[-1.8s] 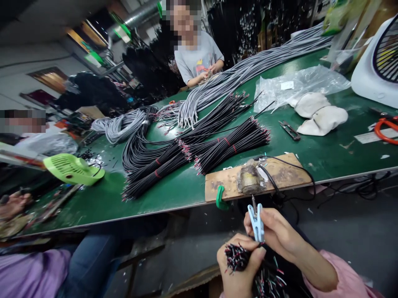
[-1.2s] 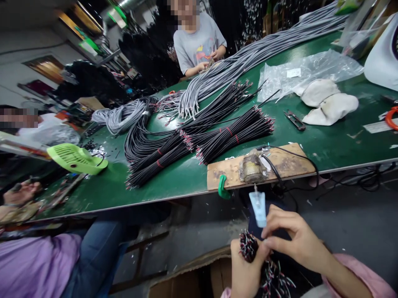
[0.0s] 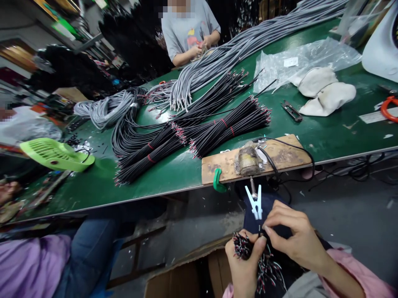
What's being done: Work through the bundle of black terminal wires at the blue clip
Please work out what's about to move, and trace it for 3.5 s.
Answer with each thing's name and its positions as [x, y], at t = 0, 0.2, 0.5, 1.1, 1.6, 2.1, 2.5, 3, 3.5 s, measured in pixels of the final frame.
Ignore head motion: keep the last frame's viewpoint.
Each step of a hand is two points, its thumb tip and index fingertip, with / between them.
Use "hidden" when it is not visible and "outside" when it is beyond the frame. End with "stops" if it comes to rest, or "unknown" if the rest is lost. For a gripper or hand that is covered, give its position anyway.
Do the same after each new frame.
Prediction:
bundle of black terminal wires: [257, 259] [258, 260] [258, 260] [251, 259] [253, 247] [259, 259] [265, 261] [256, 258] [257, 258]
left hand: [262, 235]/[257, 249] [264, 236]/[257, 250] [263, 235]/[257, 248] [257, 237]/[254, 239] [259, 227]/[258, 229] [264, 234]/[251, 236] [273, 235]/[268, 240] [258, 233]/[256, 237] [260, 232]/[260, 239]
right hand: [264, 225]/[266, 235] [263, 227]/[262, 232] [264, 225]/[264, 233] [260, 191]/[247, 203] [264, 182]/[252, 198] [256, 232]/[256, 234] [259, 233]/[255, 233] [262, 224]/[258, 230] [264, 224]/[258, 229]

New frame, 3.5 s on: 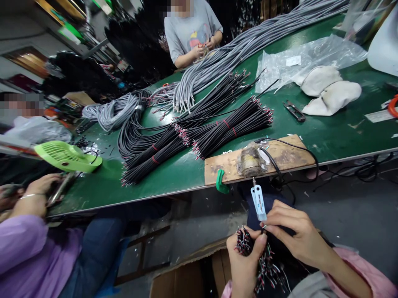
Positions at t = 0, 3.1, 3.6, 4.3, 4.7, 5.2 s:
bundle of black terminal wires: [260, 259] [251, 256] [257, 269] [256, 268] [252, 247] [254, 253]
left hand: [263, 233]/[263, 240] [249, 236]/[246, 231] [254, 243]/[251, 244] [265, 246]/[264, 246] [261, 227]/[260, 228] [258, 230]/[258, 241]
right hand: [267, 225]/[261, 230] [268, 260]/[268, 268] [261, 245]/[252, 234] [267, 202]/[265, 211] [258, 188]/[251, 207] [265, 205]/[262, 212]

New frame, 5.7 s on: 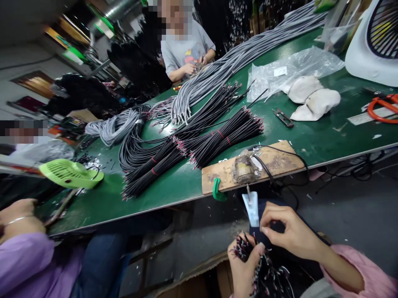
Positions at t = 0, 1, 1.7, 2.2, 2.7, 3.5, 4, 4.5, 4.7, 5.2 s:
bundle of black terminal wires: [260, 268] [258, 272] [257, 272] [256, 265] [251, 253] [266, 267] stops
left hand: [260, 240]/[253, 248] [258, 244]/[254, 253] [255, 241]/[256, 251] [261, 242]/[258, 245] [256, 232]/[258, 237] [265, 242]/[266, 255] [261, 241]/[263, 246] stops
right hand: [261, 229]/[264, 237] [260, 235]/[258, 242] [258, 237]/[257, 238] [254, 196]/[244, 212] [264, 188]/[254, 209] [263, 238]/[266, 247] [268, 233]/[266, 241] [268, 230]/[270, 237] [269, 229]/[264, 231] [272, 233]/[264, 230]

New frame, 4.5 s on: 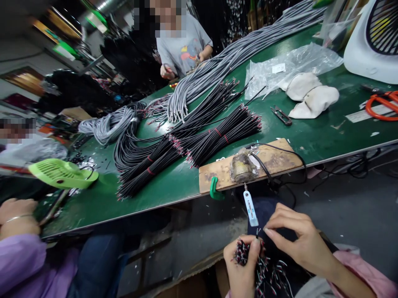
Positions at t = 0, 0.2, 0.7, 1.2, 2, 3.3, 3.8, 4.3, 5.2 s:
bundle of black terminal wires: [261, 267] [261, 267] [261, 266] [261, 267] [260, 261] [252, 256] [256, 253] [257, 274] [259, 272]
left hand: [257, 238]/[261, 249] [259, 239]/[262, 249] [259, 238]/[262, 248] [258, 239]/[261, 250] [257, 237]/[262, 248] [254, 230]/[257, 236] [257, 234]/[256, 239] [260, 242]/[254, 252] [258, 240]/[260, 256]
right hand: [266, 228]/[267, 236] [266, 228]/[261, 230] [269, 231]/[261, 229] [264, 230]/[256, 231] [258, 228]/[261, 237] [255, 189]/[251, 211] [268, 243]/[263, 255] [260, 238]/[258, 244] [260, 234]/[262, 243]

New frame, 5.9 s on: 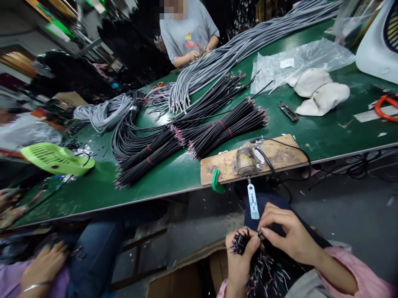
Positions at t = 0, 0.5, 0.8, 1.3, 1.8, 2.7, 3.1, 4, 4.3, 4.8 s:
bundle of black terminal wires: [257, 262] [255, 261] [249, 256] [252, 246] [262, 258] [257, 261] [258, 262] [257, 263] [257, 261] [250, 257]
left hand: [256, 234]/[258, 245] [260, 238]/[262, 247] [255, 235]/[255, 236] [259, 223]/[259, 230] [269, 240]/[265, 240] [259, 235]/[262, 244] [260, 235]/[262, 241] [259, 236]/[259, 245] [263, 237]/[264, 240] [257, 228]/[254, 230]
right hand: [260, 229]/[259, 235] [258, 222]/[259, 229] [250, 189]/[246, 204] [265, 184]/[252, 203] [259, 230]/[262, 237] [264, 226]/[261, 230] [263, 227]/[261, 233] [258, 227]/[260, 235] [263, 227]/[263, 234] [253, 188]/[241, 199]

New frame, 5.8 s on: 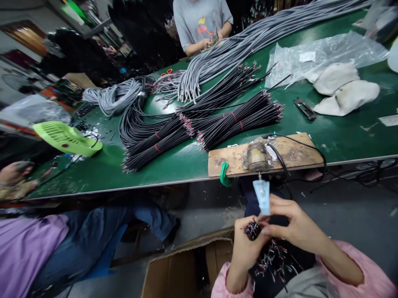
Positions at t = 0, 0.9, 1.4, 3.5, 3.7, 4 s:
bundle of black terminal wires: [264, 248] [258, 255] [257, 249] [251, 236] [255, 250] [260, 258]
left hand: [273, 227]/[267, 234] [261, 228]/[263, 237] [261, 227]/[266, 234] [257, 228]/[252, 222] [257, 229]/[251, 226] [265, 234]/[261, 241]
right hand: [258, 228]/[259, 226] [264, 221]/[260, 225] [263, 221]/[265, 229] unknown

